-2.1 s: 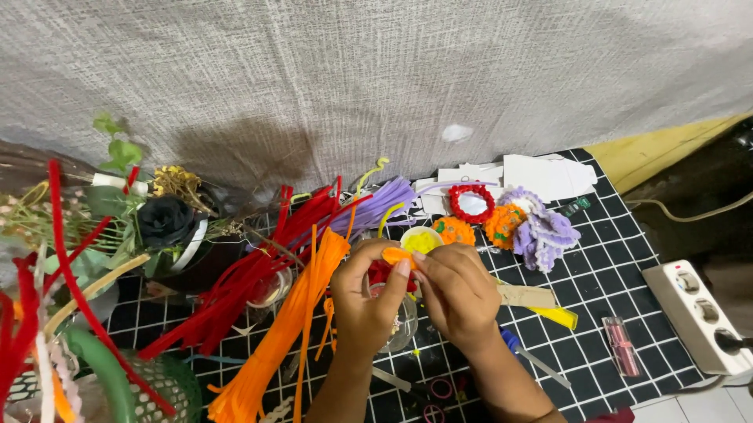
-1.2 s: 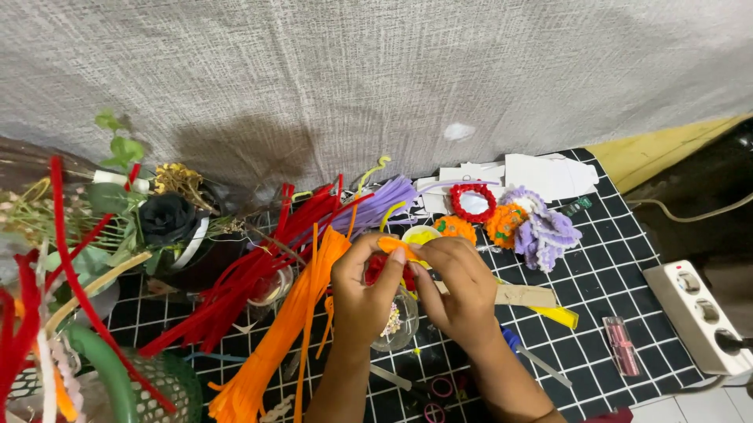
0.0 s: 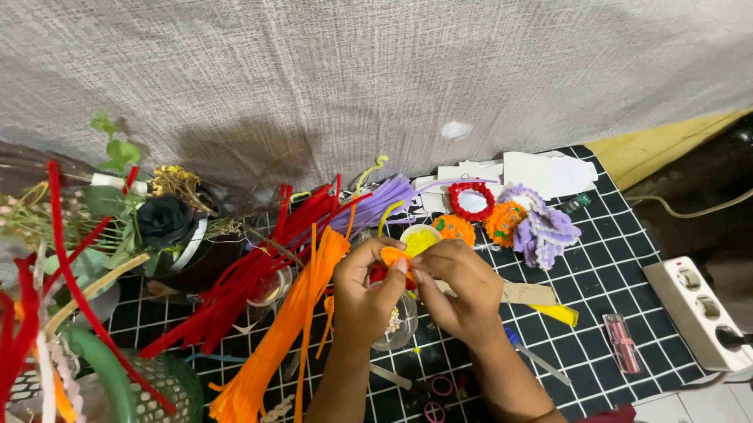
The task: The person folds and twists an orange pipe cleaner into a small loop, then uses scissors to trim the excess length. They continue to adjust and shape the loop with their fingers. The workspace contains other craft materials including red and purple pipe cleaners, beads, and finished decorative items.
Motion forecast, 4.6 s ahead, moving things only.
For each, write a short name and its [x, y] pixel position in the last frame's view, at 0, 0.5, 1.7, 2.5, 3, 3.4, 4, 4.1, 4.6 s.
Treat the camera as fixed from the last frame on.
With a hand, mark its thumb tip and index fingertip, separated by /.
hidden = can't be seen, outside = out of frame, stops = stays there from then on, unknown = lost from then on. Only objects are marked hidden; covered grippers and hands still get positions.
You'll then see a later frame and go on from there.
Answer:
left hand: [406, 264]/[409, 266] [400, 263]/[403, 269] [392, 262]/[388, 267] [392, 264]/[384, 269] [383, 257]/[372, 270] [405, 260]/[400, 276] [389, 264]/[389, 277] [389, 265]/[388, 276] [400, 265]/[398, 275]
right hand: [414, 269]/[411, 266] [406, 275]/[404, 272] [412, 281]/[404, 265] [408, 275]/[397, 271] [397, 268]/[395, 265] [416, 263]/[411, 268] [397, 272]/[407, 258] [396, 275]/[402, 264] [407, 273]/[409, 288]

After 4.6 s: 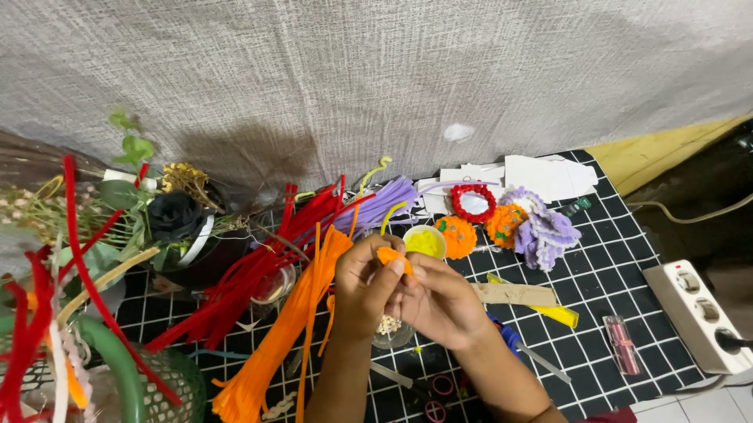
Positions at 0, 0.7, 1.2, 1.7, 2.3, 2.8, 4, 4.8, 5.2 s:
small folded orange pipe cleaner petal: [393, 258] [385, 257] [390, 257] [388, 259] [392, 260] [405, 262] [419, 273] [411, 266] [403, 264]
left hand: [406, 261]/[404, 272] [394, 256]/[389, 268] [405, 261]/[402, 273] [392, 259]/[394, 266] [402, 261]/[402, 275] [408, 266]/[406, 276] [404, 266]/[413, 284] [402, 258]/[407, 274] [395, 253]/[391, 282]
right hand: [412, 270]/[414, 285] [402, 267]/[406, 267] [411, 270]/[411, 275] [424, 266]/[405, 255] [410, 265]/[403, 263] [417, 268]/[409, 263] [432, 274]/[427, 276] [423, 271]/[421, 277] [410, 268]/[413, 272]

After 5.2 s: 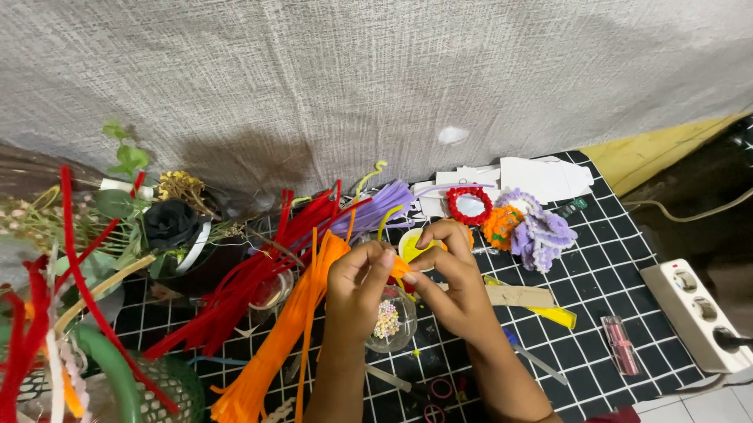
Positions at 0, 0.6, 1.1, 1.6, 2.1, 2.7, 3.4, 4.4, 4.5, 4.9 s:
small folded orange pipe cleaner petal: [399, 268] [409, 253] [407, 255] [409, 253] [409, 254] [408, 277] [418, 279] [423, 267] [422, 267] [417, 271]
left hand: [390, 257]/[387, 286] [414, 264]/[413, 277] [402, 269]/[401, 268] [402, 262]/[402, 267] [403, 266]/[403, 271] [424, 290]/[413, 292] [409, 281]/[409, 287] [421, 277]/[411, 286] [420, 278]/[415, 286] [409, 271]/[408, 284]
right hand: [406, 272]/[409, 275] [417, 265]/[417, 264] [417, 270]/[417, 268] [417, 267]/[420, 272] [414, 270]/[417, 273] [423, 285]/[421, 292] [433, 278]/[426, 280] [429, 256]/[426, 267] [429, 258]/[426, 268] [431, 263]/[427, 274]

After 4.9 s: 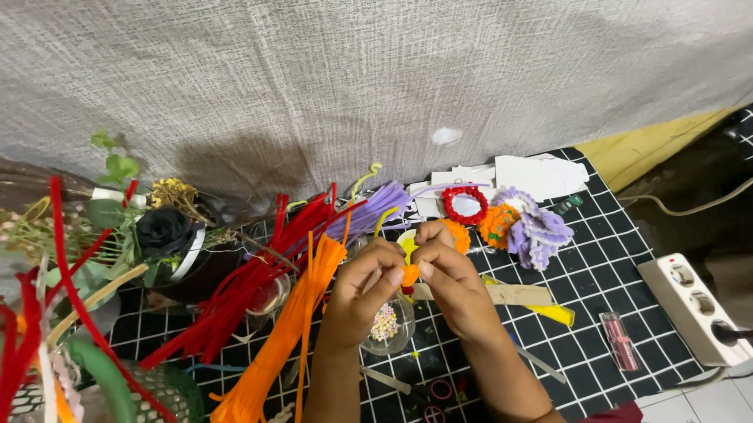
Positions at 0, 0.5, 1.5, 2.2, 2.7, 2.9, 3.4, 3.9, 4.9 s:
small folded orange pipe cleaner petal: [411, 274] [409, 277] [404, 273] [406, 283] [410, 263] [400, 256] [411, 254] [406, 263] [396, 255]
left hand: [402, 274]/[402, 287] [396, 273]/[399, 285] [406, 279]/[408, 285] [388, 274]/[406, 288] [414, 269]/[407, 252] [396, 261]/[395, 249] [414, 259]/[408, 252] [401, 262]/[405, 253] [390, 258]/[399, 242]
right hand: [425, 265]/[421, 276] [420, 269]/[416, 280] [418, 267]/[418, 277] [423, 278]/[413, 288] [424, 258]/[427, 275] [409, 265]/[410, 246] [417, 253]/[414, 253] [408, 263]/[408, 258] [402, 268]/[409, 253]

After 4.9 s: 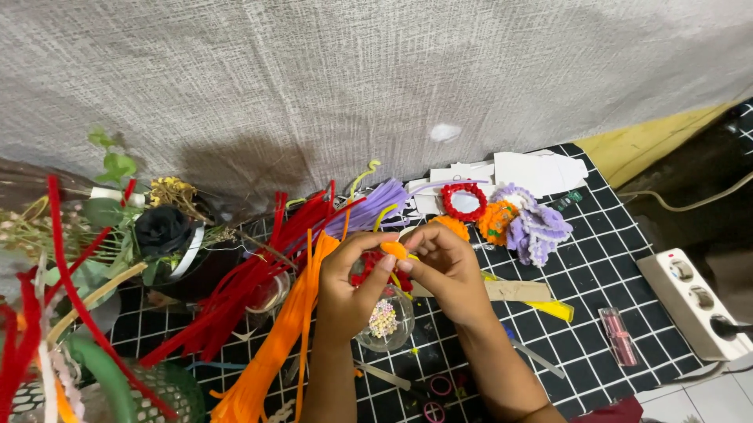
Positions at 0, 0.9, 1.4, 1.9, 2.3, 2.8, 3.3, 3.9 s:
small folded orange pipe cleaner petal: [394, 250] [374, 267] [330, 304] [332, 303] [334, 302] [336, 300] hidden hidden
short orange pipe cleaner: [322, 327] [322, 327] [322, 327] [338, 275] [344, 253] [364, 276] [386, 255] [398, 267]
left hand: [388, 253]/[398, 237] [306, 243]/[308, 221] [260, 271]/[276, 257] [338, 278]/[331, 283] [342, 262]/[339, 271] [345, 235]/[347, 239] [370, 228]/[367, 241] [373, 258]/[389, 253]
right hand: [401, 264]/[408, 249] [384, 271]/[384, 259] [345, 304]/[339, 304] [368, 259]/[363, 258] [370, 267]/[364, 258] [379, 290]/[361, 274] [416, 280]/[399, 280] [431, 254]/[407, 259]

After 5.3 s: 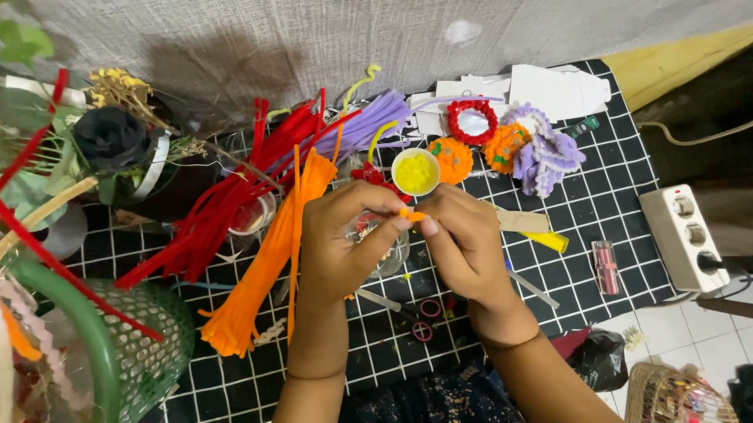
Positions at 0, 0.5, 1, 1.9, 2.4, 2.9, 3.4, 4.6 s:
short orange pipe cleaner: [411, 216] [413, 216] [414, 219] [394, 216] [394, 215] [389, 213] [395, 213] [392, 205]
left hand: [409, 218]/[406, 208] [412, 220]/[416, 204] [386, 212]/[384, 207] [377, 209]/[373, 204] [393, 212]/[389, 209] [378, 208]/[380, 206] [393, 210]/[394, 209] [378, 196]/[376, 205]
right hand: [426, 215]/[408, 231] [423, 215]/[406, 233] [423, 225]/[412, 205] [417, 232]/[401, 207] [422, 225]/[416, 206] [419, 226]/[419, 205] [441, 218]/[421, 220] [431, 214]/[420, 213]

